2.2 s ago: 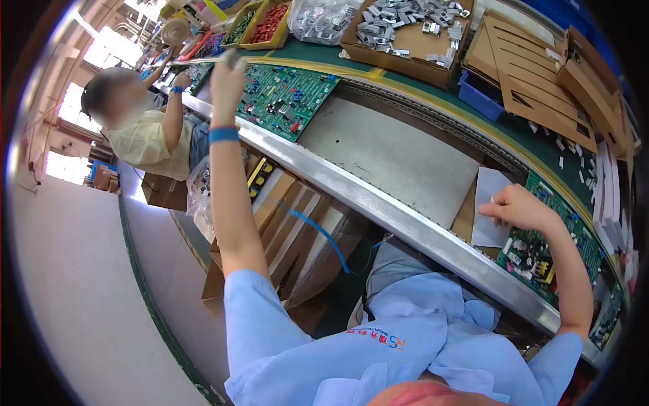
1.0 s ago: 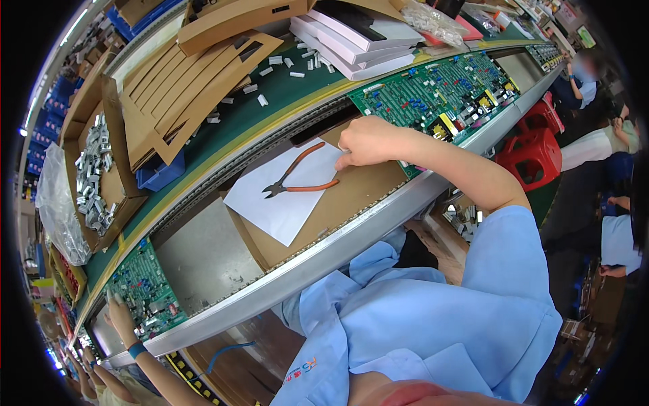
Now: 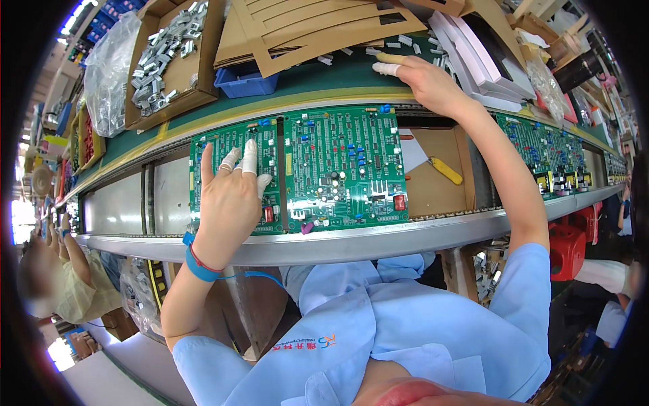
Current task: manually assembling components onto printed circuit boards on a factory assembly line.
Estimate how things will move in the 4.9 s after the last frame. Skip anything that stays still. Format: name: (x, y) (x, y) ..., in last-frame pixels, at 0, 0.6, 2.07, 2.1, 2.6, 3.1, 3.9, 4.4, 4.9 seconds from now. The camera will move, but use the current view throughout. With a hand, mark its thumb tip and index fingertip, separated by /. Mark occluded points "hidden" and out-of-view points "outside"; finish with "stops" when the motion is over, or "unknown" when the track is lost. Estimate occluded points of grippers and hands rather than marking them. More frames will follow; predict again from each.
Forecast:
green circuit board: (235, 178) (214, 183) stops
small white connector: hidden hidden (265, 187) (266, 188) (296, 204) (299, 204) (309, 205) stops
long white connector: hidden hidden hidden hidden hidden hidden (390, 67) (335, 76) (204, 128)
left hand: (259, 175)/(250, 143) (310, 89)/(320, 74) (267, 194)/(263, 180) (266, 199)/(262, 185) (292, 210)/(284, 214) (285, 196)/(272, 202) (323, 74)/(322, 71) (182, 133)/(187, 114) (147, 206)/(148, 195)
right hand: (409, 76)/(386, 67) (399, 72)/(400, 67) (366, 79)/(370, 77) (380, 70)/(383, 67) (394, 62)/(392, 57) (396, 65)/(396, 60) (396, 70)/(396, 65) (338, 79)/(336, 73) (203, 127)/(205, 122)

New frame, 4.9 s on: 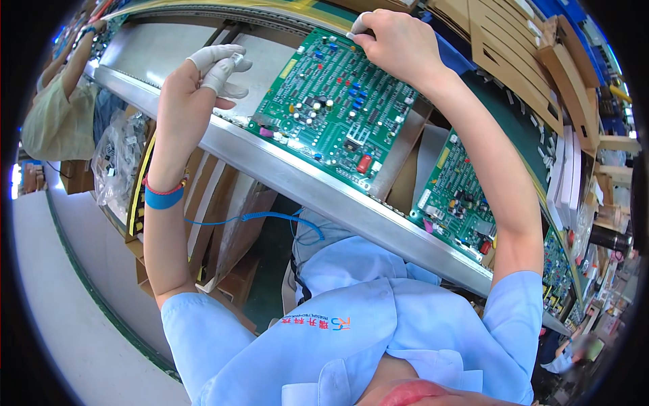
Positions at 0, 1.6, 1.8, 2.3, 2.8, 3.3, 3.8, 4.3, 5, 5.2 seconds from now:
small white connector: (236, 61) (279, 106) (290, 111) (291, 116) (299, 121) stops
long white connector: (352, 37) (362, 52) stops
black block component: hidden hidden hidden hidden hidden hidden (556, 204) (454, 203) stops
left hand: (228, 62)/(237, 50) (251, 91)/(240, 111) (259, 90)/(243, 111) (258, 83)/(234, 97) outside outside outside outside outside outside

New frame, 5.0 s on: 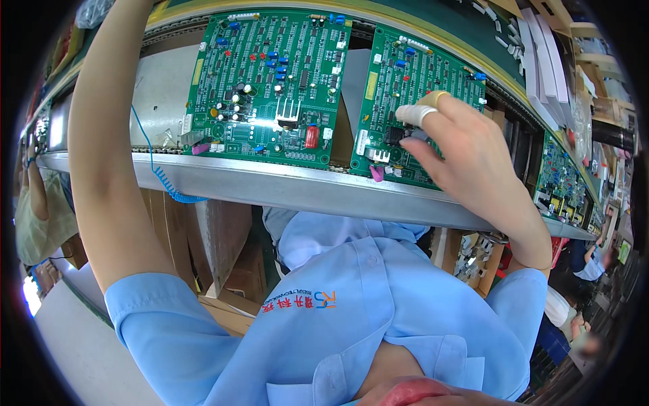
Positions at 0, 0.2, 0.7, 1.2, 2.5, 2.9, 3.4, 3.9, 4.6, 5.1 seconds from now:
black block component: hidden hidden hidden hidden hidden hidden (386, 106) (231, 100) (237, 102) (238, 112)
small aluminium heat sink: hidden hidden hidden hidden (386, 137) (401, 152) stops
small aluminium heat sink: hidden hidden hidden hidden hidden hidden (189, 91) (126, 139) (147, 136) (148, 123)
left hand: outside outside outside outside (361, 142)/(373, 126) (360, 123)/(378, 103) (188, 101)/(194, 63) (127, 143)/(125, 114) (150, 140)/(156, 120) (150, 121)/(156, 89)
right hand: (415, 145)/(410, 119) (428, 137)/(428, 115) (438, 134)/(442, 112) (460, 123)/(462, 98) (475, 124)/(474, 100) (475, 127)/(471, 103) (397, 117)/(372, 90) (232, 105)/(206, 92) (238, 102)/(223, 91) (333, 77)/(298, 42)

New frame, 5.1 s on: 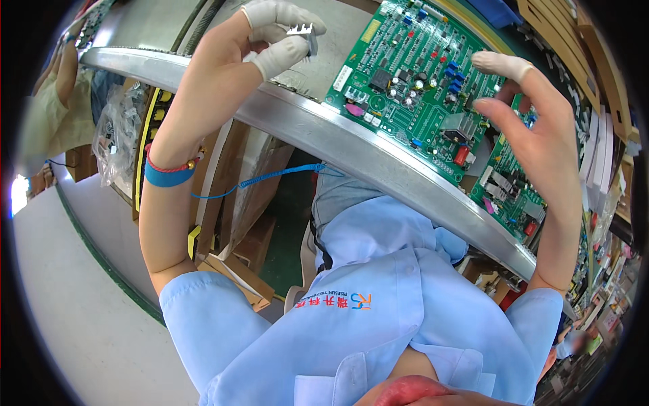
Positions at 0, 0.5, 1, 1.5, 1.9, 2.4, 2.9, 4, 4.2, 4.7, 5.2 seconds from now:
small aluminium heat sink: (302, 38) (368, 73) (366, 89) (385, 102) stops
black cylindrical capacitor: hidden hidden hidden hidden hidden hidden hidden hidden hidden (583, 210) (523, 226)
white ceramic block component: hidden hidden hidden hidden hidden hidden hidden hidden hidden (547, 134) (521, 171)
left hand: (294, 39)/(308, 11) (341, 72)/(355, 56) (340, 76)/(359, 61) outside outside unknown
right hand: (490, 106)/(480, 62) (540, 145)/(542, 119) (540, 146)/(543, 122) (562, 151)/(567, 130) (608, 134)/(613, 123) unknown

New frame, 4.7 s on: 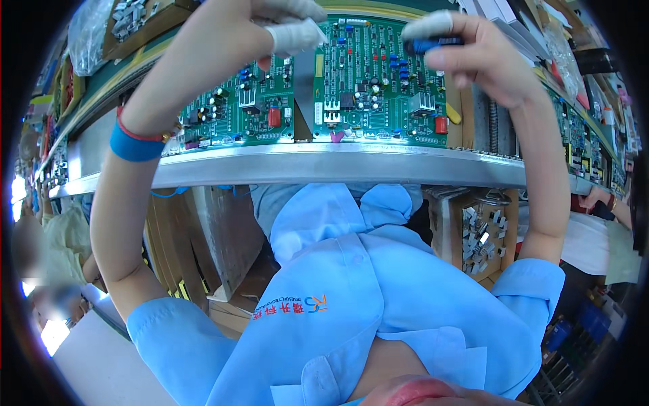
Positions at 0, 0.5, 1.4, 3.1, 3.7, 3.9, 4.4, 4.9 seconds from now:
black cylindrical capacitor: (426, 46) (376, 130) (353, 129) hidden (367, 129) (367, 129) hidden hidden
black cylindrical capacitor: hidden hidden hidden hidden (419, 73) (363, 75) (227, 119) (217, 128)
white ceramic block component: (315, 33) (323, 85) (314, 88) hidden (385, 141) stops
left hand: (314, 30)/(308, 24) (314, 88)/(319, 72) (310, 86)/(306, 78) (374, 148)/(375, 140) (305, 102)/(322, 84) (217, 101)/(225, 80) (151, 147)/(148, 132) (149, 147)/(147, 132)
right hand: (429, 56)/(413, 39) (394, 135)/(387, 118) (382, 131)/(371, 119) (437, 63)/(426, 42) (428, 81)/(411, 59) (374, 79)/(355, 55) (230, 126)/(234, 109) (224, 133)/(226, 116)

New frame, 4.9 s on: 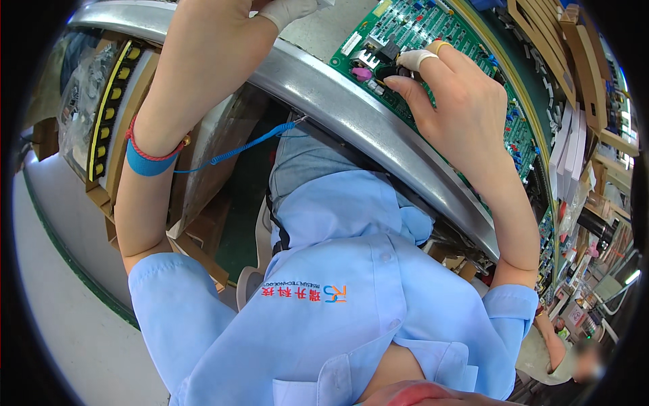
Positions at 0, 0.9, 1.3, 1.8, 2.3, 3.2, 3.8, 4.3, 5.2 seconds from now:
white ceramic block component: hidden hidden hidden hidden hidden (428, 93) (487, 135) (417, 97) (423, 123)
left hand: (306, 4)/outside (332, 8)/outside (331, 12)/(349, 0) (337, 14)/(352, 1) (404, 74)/(476, 92) (421, 90)/(464, 50) (494, 167)/(561, 118) (415, 94)/(456, 55) (415, 98)/(486, 122)
right hand: (394, 83)/(413, 74) (405, 79)/(416, 62) (400, 91)/(418, 84) (396, 91)/(422, 92) (484, 111)/(485, 89) (482, 137)/(482, 116) (468, 149)/(467, 136) (491, 140)/(489, 120) (486, 136)/(485, 124)

